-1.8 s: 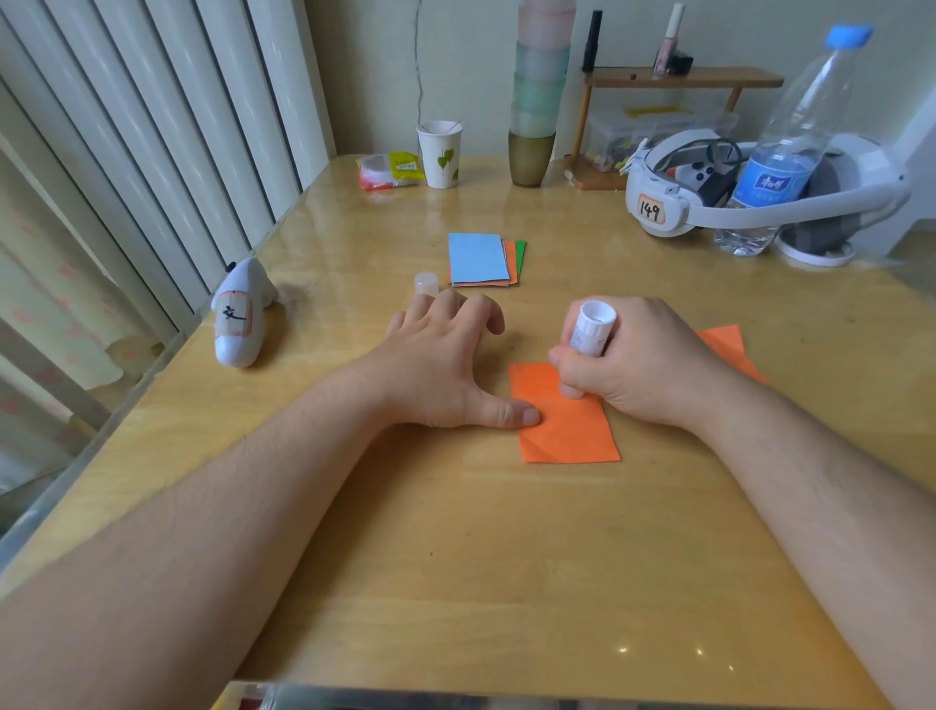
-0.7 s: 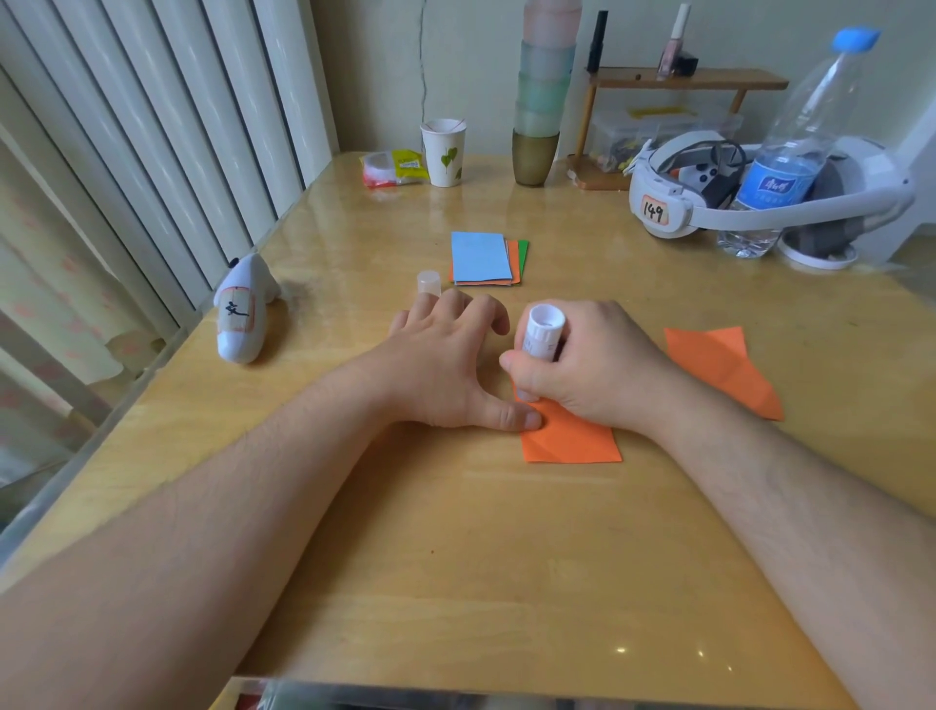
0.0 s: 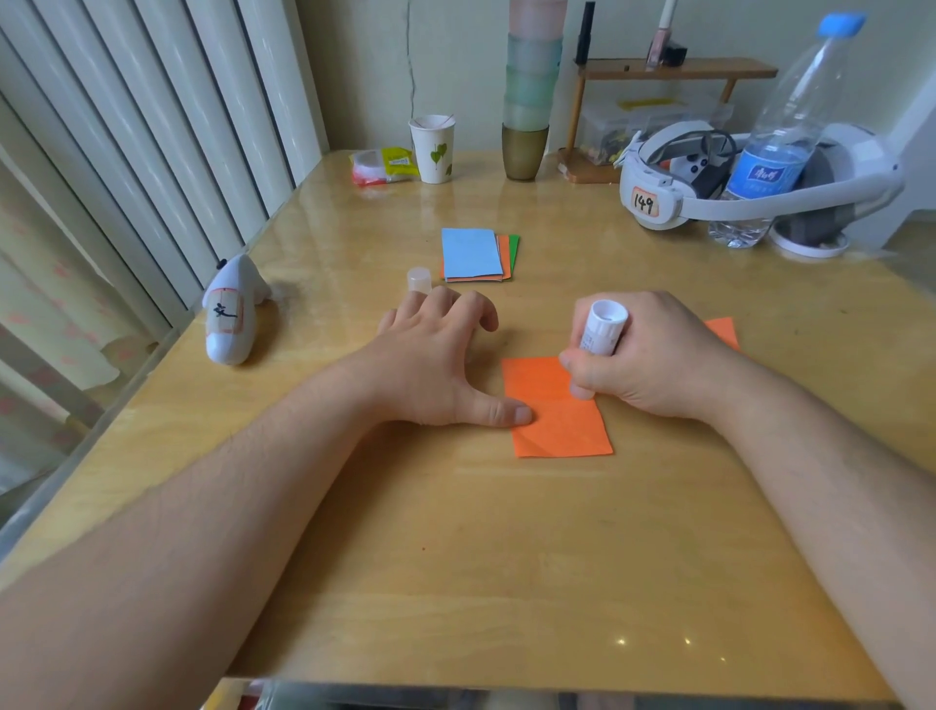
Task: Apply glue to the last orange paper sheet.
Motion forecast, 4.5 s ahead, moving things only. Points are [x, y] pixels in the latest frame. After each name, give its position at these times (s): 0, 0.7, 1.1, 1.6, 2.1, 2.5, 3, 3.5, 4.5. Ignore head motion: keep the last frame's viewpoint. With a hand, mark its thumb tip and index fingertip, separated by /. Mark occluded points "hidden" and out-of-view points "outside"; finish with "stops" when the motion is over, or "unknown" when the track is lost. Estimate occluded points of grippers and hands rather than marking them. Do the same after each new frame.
white glue stick: [597, 343] [538, 339] [547, 351] [596, 348] [593, 328] [535, 353] [555, 357] [599, 357] [540, 365]
left hand: [531, 417]/[493, 332] [530, 424]/[495, 332] [529, 422]/[496, 333] [530, 423]/[495, 332] [527, 425]/[498, 333] [524, 430]/[499, 336] [523, 430]/[499, 339] [523, 428]/[500, 340] [528, 441]/[505, 346]
right hand: [562, 357]/[584, 363] [505, 342]/[533, 350] [515, 365]/[539, 366] [563, 365]/[583, 371] [556, 322]/[577, 341] [497, 361]/[529, 364] [523, 371]/[544, 375] [566, 370]/[586, 377] [500, 373]/[533, 367]

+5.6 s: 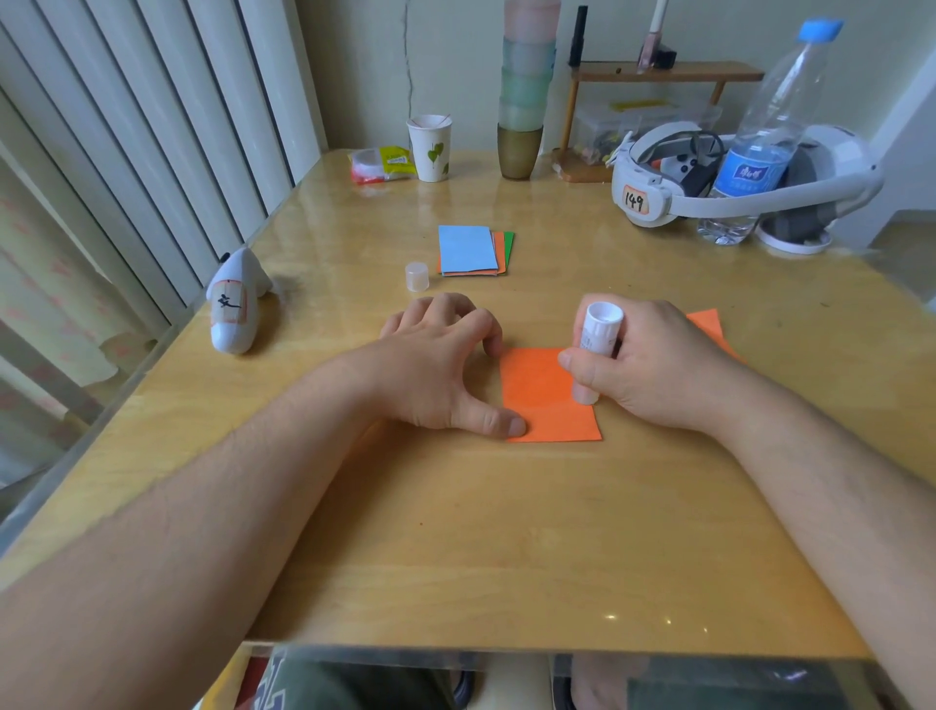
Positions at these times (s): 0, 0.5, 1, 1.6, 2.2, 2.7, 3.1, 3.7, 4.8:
white glue stick: [595, 348] [597, 320] [547, 349] [579, 355] [616, 326] [543, 356] [534, 363] [599, 359] [593, 358]
left hand: [522, 433]/[501, 356] [519, 435]/[501, 355] [519, 436]/[501, 355] [518, 440]/[500, 359] [519, 436]/[499, 357] [501, 371]/[486, 327] [508, 390]/[487, 336] [512, 391]/[485, 335] [513, 408]/[489, 341]
right hand: [561, 356]/[589, 362] [555, 313]/[569, 326] [513, 362]/[539, 361] [547, 373]/[566, 369] [578, 333]/[603, 340] [507, 368]/[532, 370] [499, 383]/[523, 376] [565, 378]/[584, 378] [558, 375]/[579, 375]

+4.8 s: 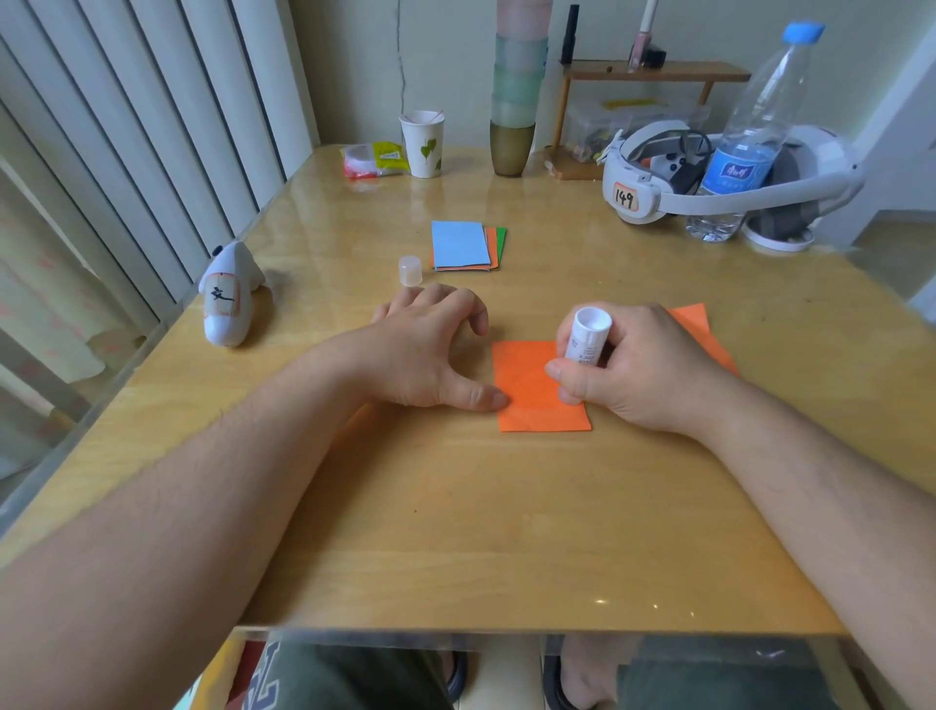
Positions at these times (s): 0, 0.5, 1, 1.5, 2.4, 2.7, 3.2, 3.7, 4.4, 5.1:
white glue stick: [584, 350] [611, 321] [577, 335] [576, 297] [571, 316] [593, 284] [587, 344] [615, 332] [522, 363] [589, 362]
right hand: [549, 367]/[570, 367] [571, 330]/[595, 333] [549, 350]/[569, 349] [547, 300]/[569, 306] [545, 327]/[562, 330] [563, 286]/[587, 294] [556, 361]/[574, 360] [575, 339]/[594, 345] [489, 383]/[509, 376] [559, 382]/[576, 379]

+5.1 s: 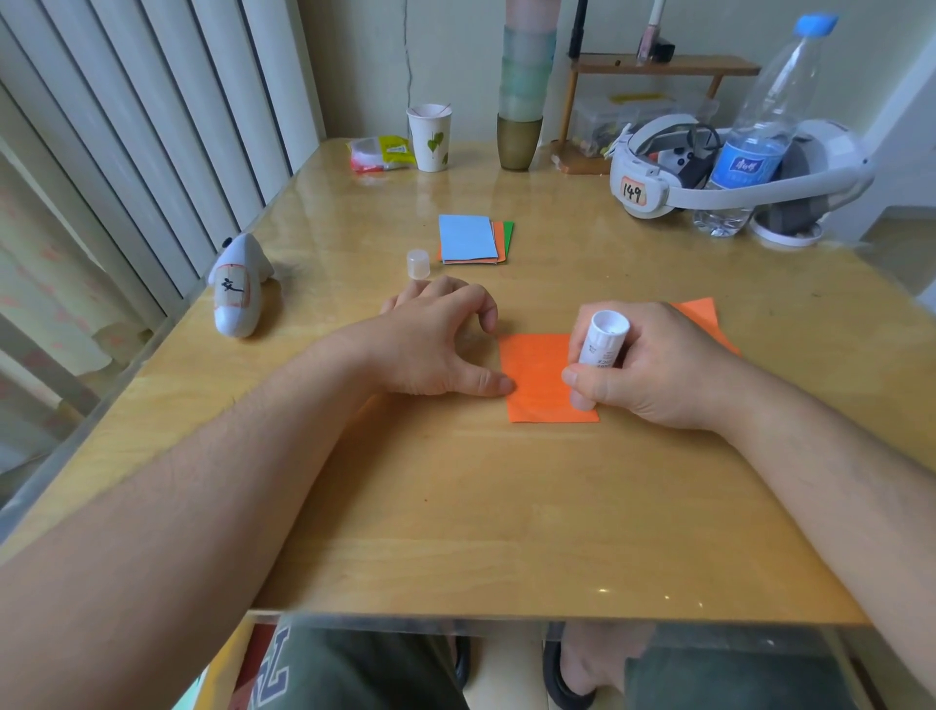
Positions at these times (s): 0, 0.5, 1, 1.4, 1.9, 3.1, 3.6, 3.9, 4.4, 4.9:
white glue stick: [598, 354] [619, 331] [550, 355] [537, 361] [604, 357] [555, 370] [607, 363] [633, 337] [589, 364] [625, 345]
right hand: [567, 374]/[585, 372] [584, 338]/[603, 347] [513, 368]/[534, 366] [503, 380]/[529, 375] [573, 380]/[586, 375] [523, 390]/[540, 383] [584, 382]/[591, 378] [600, 349]/[612, 351] [561, 382]/[568, 376] [597, 359]/[603, 357]

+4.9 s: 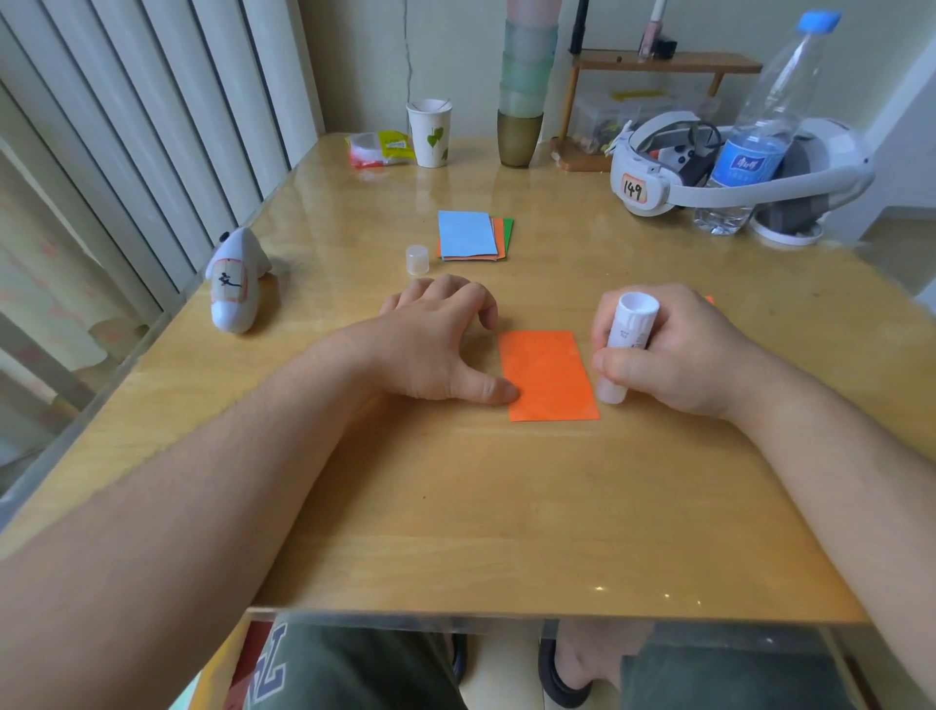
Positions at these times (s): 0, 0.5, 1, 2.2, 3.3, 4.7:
white glue stick: [626, 343] [611, 366] [607, 364] [606, 348] [536, 293] [513, 299]
left hand: [514, 393]/[495, 328] [514, 393]/[495, 327] [513, 395]/[495, 328] [517, 398]/[497, 332] [517, 389]/[484, 308] [472, 342]/[469, 287]
right hand: [597, 357]/[604, 355] [589, 389]/[590, 385] [581, 384]/[584, 382] [568, 367]/[579, 364] [504, 306]/[522, 297] [489, 308]/[515, 307]

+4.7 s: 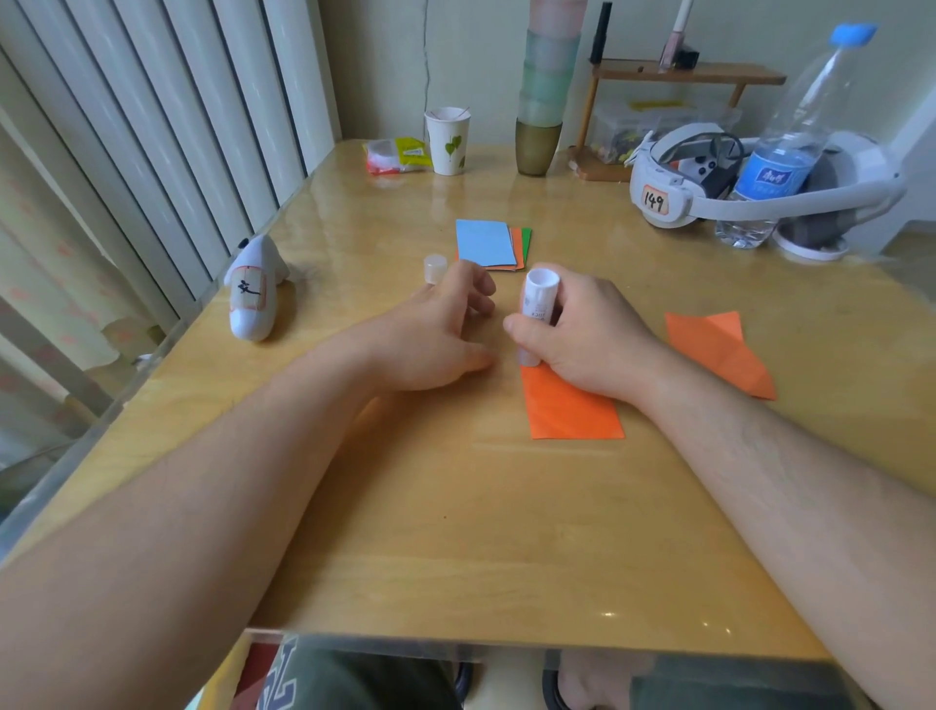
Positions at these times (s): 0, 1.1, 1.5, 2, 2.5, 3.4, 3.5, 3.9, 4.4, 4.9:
white glue stick: [535, 312] [553, 384] [551, 345] [557, 390] [637, 364] [657, 370] [645, 391] [678, 372] [678, 379] [656, 413]
left hand: [492, 355]/[490, 298] [520, 377]/[505, 310] [509, 361]/[503, 313] [520, 367]/[506, 315] [537, 386]/[509, 320] [539, 379]/[508, 323] [546, 391]/[511, 323] [545, 405]/[514, 320] stops
right hand: [510, 321]/[537, 320] [516, 397]/[546, 396] [519, 351]/[545, 355] [520, 407]/[548, 405] [602, 370]/[622, 376] [620, 369]/[639, 381] [609, 395]/[626, 398] [641, 369]/[661, 381] [642, 391]/[650, 387] [623, 433]/[634, 420]

